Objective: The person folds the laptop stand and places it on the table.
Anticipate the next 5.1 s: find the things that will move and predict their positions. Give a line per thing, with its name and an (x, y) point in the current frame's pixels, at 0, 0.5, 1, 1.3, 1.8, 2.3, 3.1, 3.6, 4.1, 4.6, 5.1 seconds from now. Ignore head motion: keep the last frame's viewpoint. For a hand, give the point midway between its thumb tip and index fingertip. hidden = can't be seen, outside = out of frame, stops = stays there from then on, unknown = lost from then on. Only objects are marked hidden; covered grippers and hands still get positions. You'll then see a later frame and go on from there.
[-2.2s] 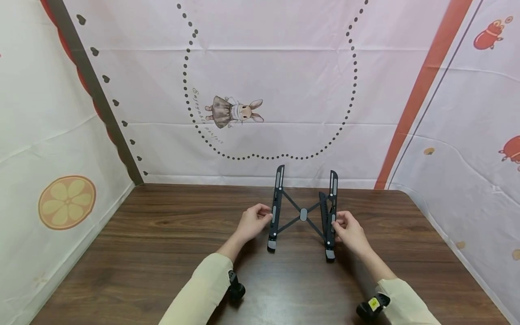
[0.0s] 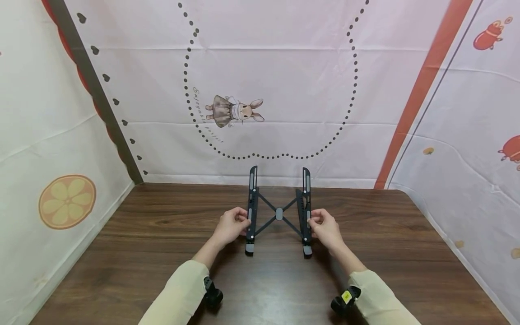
black folding laptop stand: (279, 214) (270, 214) (269, 214) (269, 214) (270, 213) (270, 213) (270, 209) (270, 208) stops
left hand: (245, 219) (237, 220) (235, 221) (236, 221) (237, 222) (238, 222) (241, 221) (243, 221) (245, 221) (248, 221) (250, 221)
right hand: (307, 218) (298, 219) (297, 218) (297, 219) (296, 219) (296, 219) (293, 219) (291, 219) (289, 218) stops

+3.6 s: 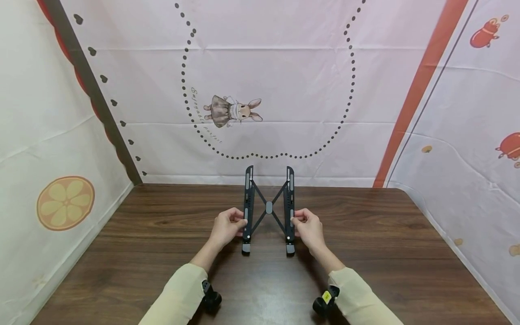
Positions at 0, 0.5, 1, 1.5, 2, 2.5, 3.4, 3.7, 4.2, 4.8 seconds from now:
left hand: (242, 220) (244, 220) (247, 221) (249, 221) (251, 221) (254, 221) (258, 222) (259, 222) (261, 222) (265, 223)
right hand: (290, 218) (288, 218) (286, 218) (284, 218) (283, 218) (283, 219) (281, 219) stops

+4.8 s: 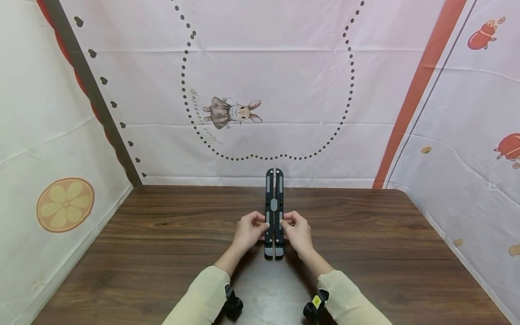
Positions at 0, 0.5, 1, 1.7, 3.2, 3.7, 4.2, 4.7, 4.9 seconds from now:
left hand: (265, 224) (267, 224) (267, 224) (268, 224) (269, 236) (271, 241) (274, 243) stops

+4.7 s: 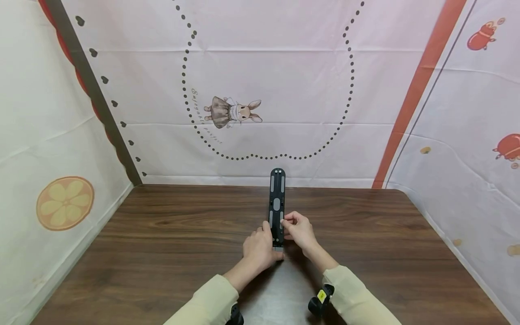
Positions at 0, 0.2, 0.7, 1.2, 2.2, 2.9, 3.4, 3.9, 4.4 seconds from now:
left hand: (274, 245) (273, 245) (267, 244) (262, 244) (252, 242) (247, 242) (243, 239) (241, 237) (240, 235)
right hand: (279, 221) (280, 222) (278, 223) (275, 224) (272, 225) (275, 222) (285, 213) (294, 202) (300, 193)

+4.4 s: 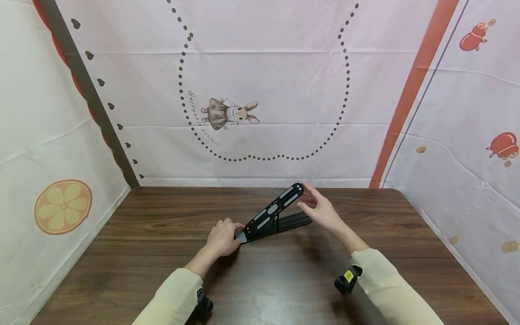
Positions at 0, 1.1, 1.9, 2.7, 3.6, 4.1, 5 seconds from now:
left hand: (238, 236) (235, 232) (234, 233) (230, 227) (228, 221) (227, 217) (225, 215)
right hand: (297, 193) (296, 196) (296, 196) (293, 197) (289, 199) (287, 202) (285, 203)

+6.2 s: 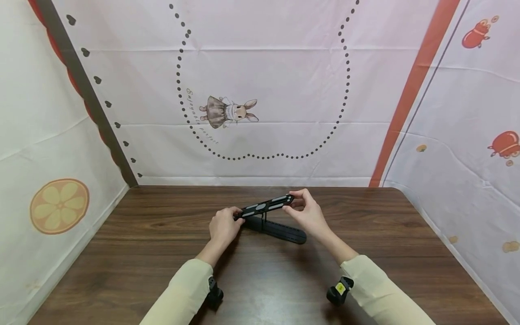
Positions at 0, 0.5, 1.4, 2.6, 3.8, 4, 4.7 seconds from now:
right hand: (284, 201) (284, 200) (287, 220) (297, 237) (295, 244) (294, 247) (292, 254)

